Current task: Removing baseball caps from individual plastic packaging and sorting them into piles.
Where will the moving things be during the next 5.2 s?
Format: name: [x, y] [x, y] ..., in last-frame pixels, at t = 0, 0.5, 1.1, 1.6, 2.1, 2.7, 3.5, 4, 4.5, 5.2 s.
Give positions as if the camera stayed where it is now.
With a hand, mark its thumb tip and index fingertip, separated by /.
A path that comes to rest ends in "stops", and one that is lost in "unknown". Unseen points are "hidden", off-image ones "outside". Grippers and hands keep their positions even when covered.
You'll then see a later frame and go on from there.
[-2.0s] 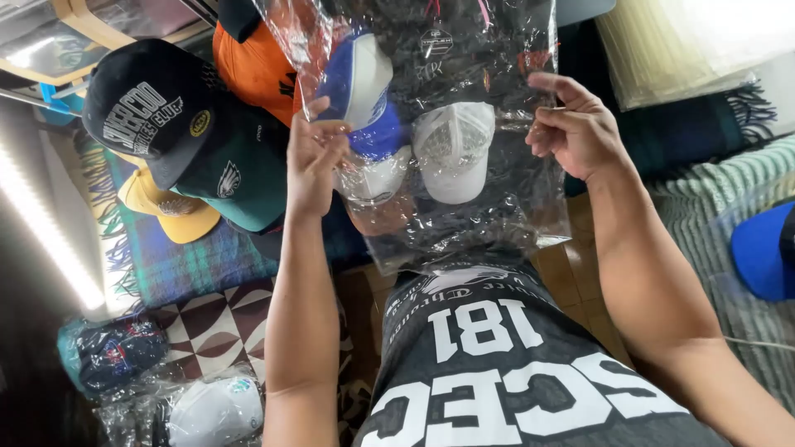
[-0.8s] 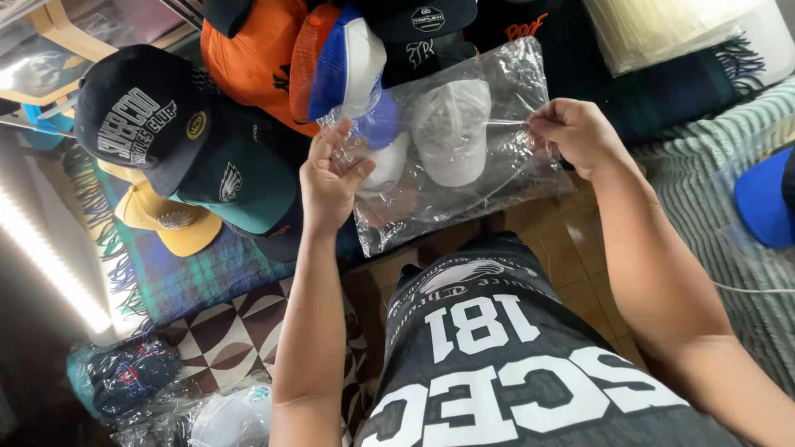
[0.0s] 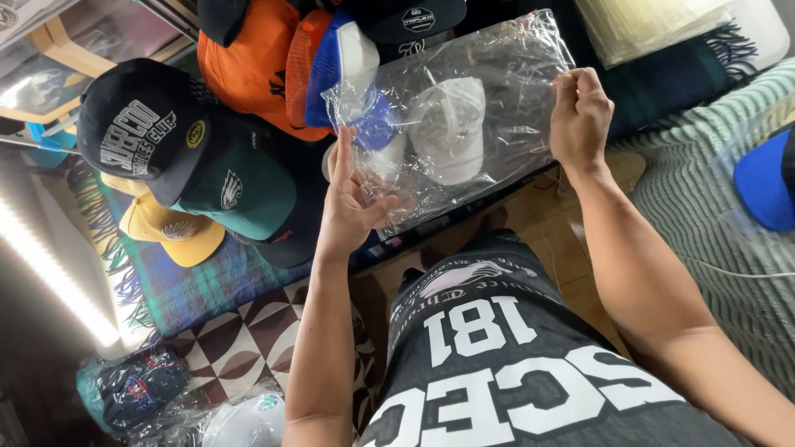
clear plastic bag: [453, 118] [535, 125] [640, 6] outside outside outside outside outside outside outside
left hand: [398, 198]/[338, 128] [499, 168]/[523, 88] outside [539, 50]/[534, 38] [592, 43]/[583, 25] outside outside outside outside outside
right hand: [566, 74]/[556, 91] [549, 70]/[553, 72] [700, 34]/[700, 30] outside outside outside outside outside outside outside

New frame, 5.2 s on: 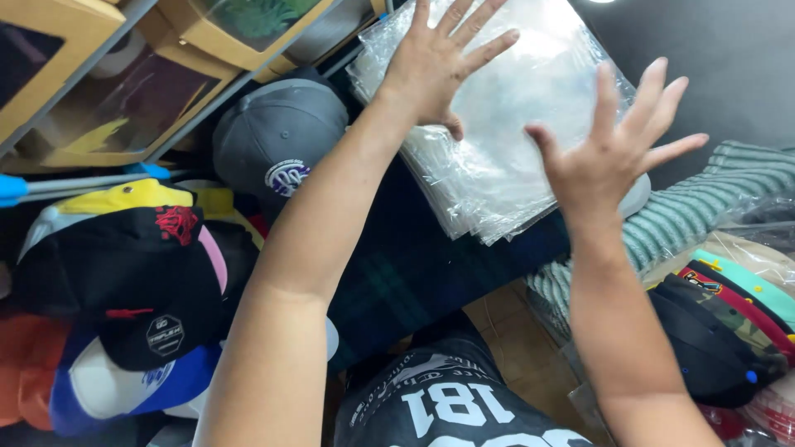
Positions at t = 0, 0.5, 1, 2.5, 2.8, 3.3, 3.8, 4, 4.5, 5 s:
left hand: [460, 133]/[513, 31] [483, 170]/[452, 81] [454, 293]/[435, 243] outside outside outside outside outside outside outside
right hand: [518, 131]/[596, 65] [534, 105]/[594, 50] unknown

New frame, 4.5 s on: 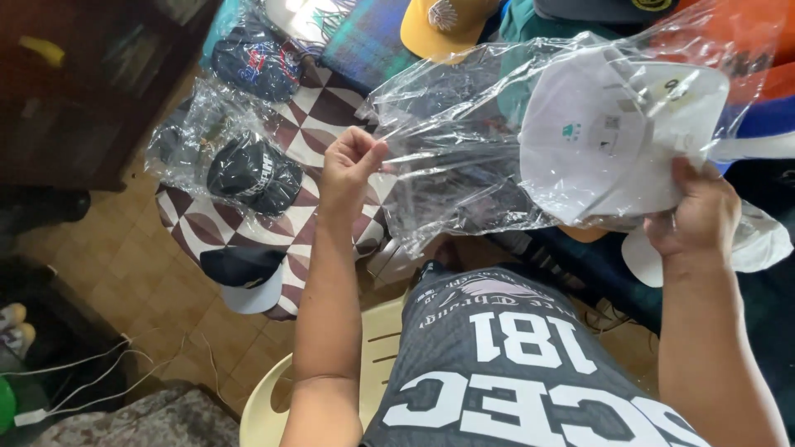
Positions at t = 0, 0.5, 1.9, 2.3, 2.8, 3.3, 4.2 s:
white LA baseball cap: [615, 134] [736, 192] outside outside outside outside [655, 214]
clear plastic bag: [559, 134] [685, 174] outside outside outside outside outside
left hand: [384, 146]/[373, 148] [424, 97]/[433, 111] [749, 226]/[749, 228] outside outside outside [568, 74]/[610, 63]
right hand: [676, 160]/[677, 158] [766, 219]/[761, 221] outside outside outside outside outside

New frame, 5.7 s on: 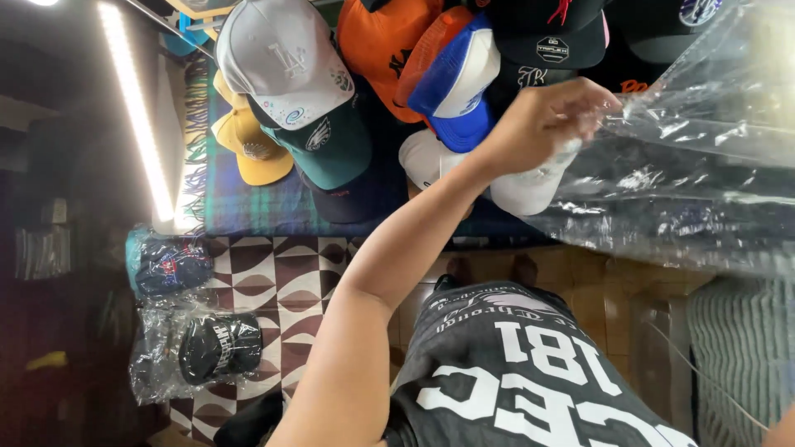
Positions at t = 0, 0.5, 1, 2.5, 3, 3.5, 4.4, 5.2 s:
clear plastic bag: [683, 174] [665, 116] [622, 134] [599, 106] [577, 123] [592, 117] [537, 222] [586, 162]
left hand: [590, 120]/[615, 108] [545, 101]/[545, 59] [466, 57]/[484, 55] [498, 118]/[474, 81] [487, 117]/[469, 63] [480, 129]/[446, 83] [428, 123]/[453, 134] [489, 145]/[454, 57]

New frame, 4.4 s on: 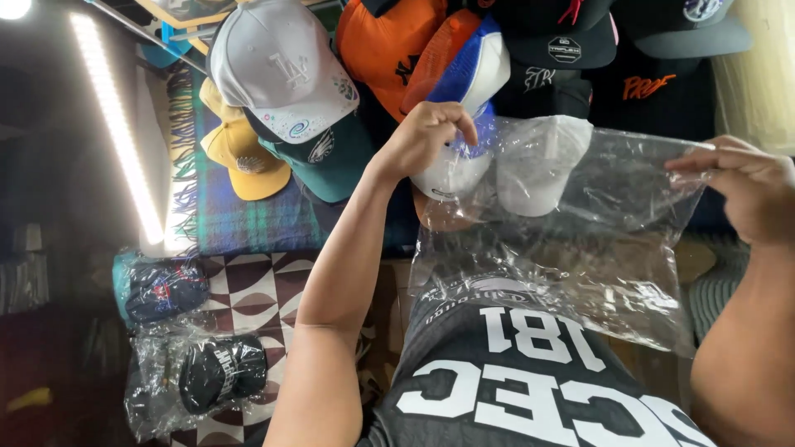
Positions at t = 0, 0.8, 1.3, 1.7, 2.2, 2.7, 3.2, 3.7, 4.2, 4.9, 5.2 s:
clear plastic bag: [559, 230] [606, 167] [629, 171] [730, 140] outside outside outside hidden hidden hidden hidden
left hand: [444, 134]/[471, 145] [512, 156]/[470, 65] [541, 145]/[554, 105] [605, 114]/[628, 30] outside outside outside [501, 216]/[501, 214] [294, 354]/[297, 353] [246, 377]/[269, 368] [253, 358]/[253, 397]
right hand: [709, 169]/[679, 166] [779, 142]/[758, 150] [738, 201]/[744, 191] outside outside outside outside [599, 106]/[601, 103] [395, 271]/[381, 267] [298, 311]/[292, 301] [298, 317]/[294, 306]

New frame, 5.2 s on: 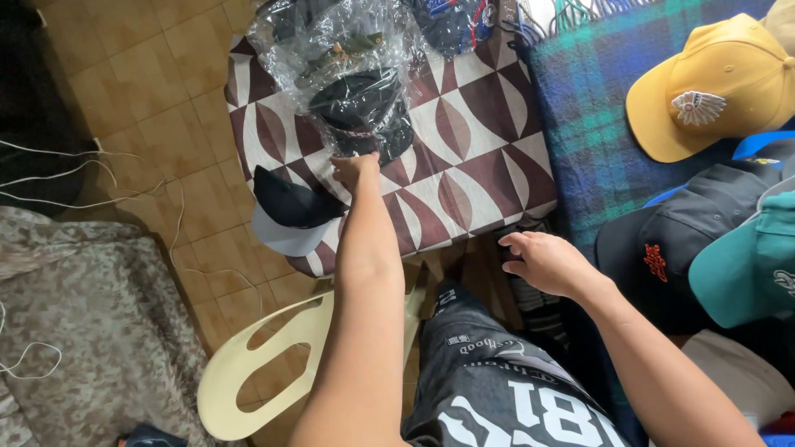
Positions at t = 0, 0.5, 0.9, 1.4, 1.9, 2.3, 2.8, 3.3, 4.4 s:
black cap with white lettering: [363, 115] [424, 162] [554, 226] outside outside outside outside outside outside
clear plastic bag: [360, 109] [423, 155] [536, 202] [782, 304] outside outside outside outside outside
left hand: [378, 150]/[331, 161] [417, 213]/[407, 214] [476, 187]/[400, 159] [601, 197]/[577, 190] outside outside outside outside outside
right hand: [506, 267]/[507, 245] [500, 271]/[501, 226] [577, 239]/[580, 227] outside outside outside outside outside outside

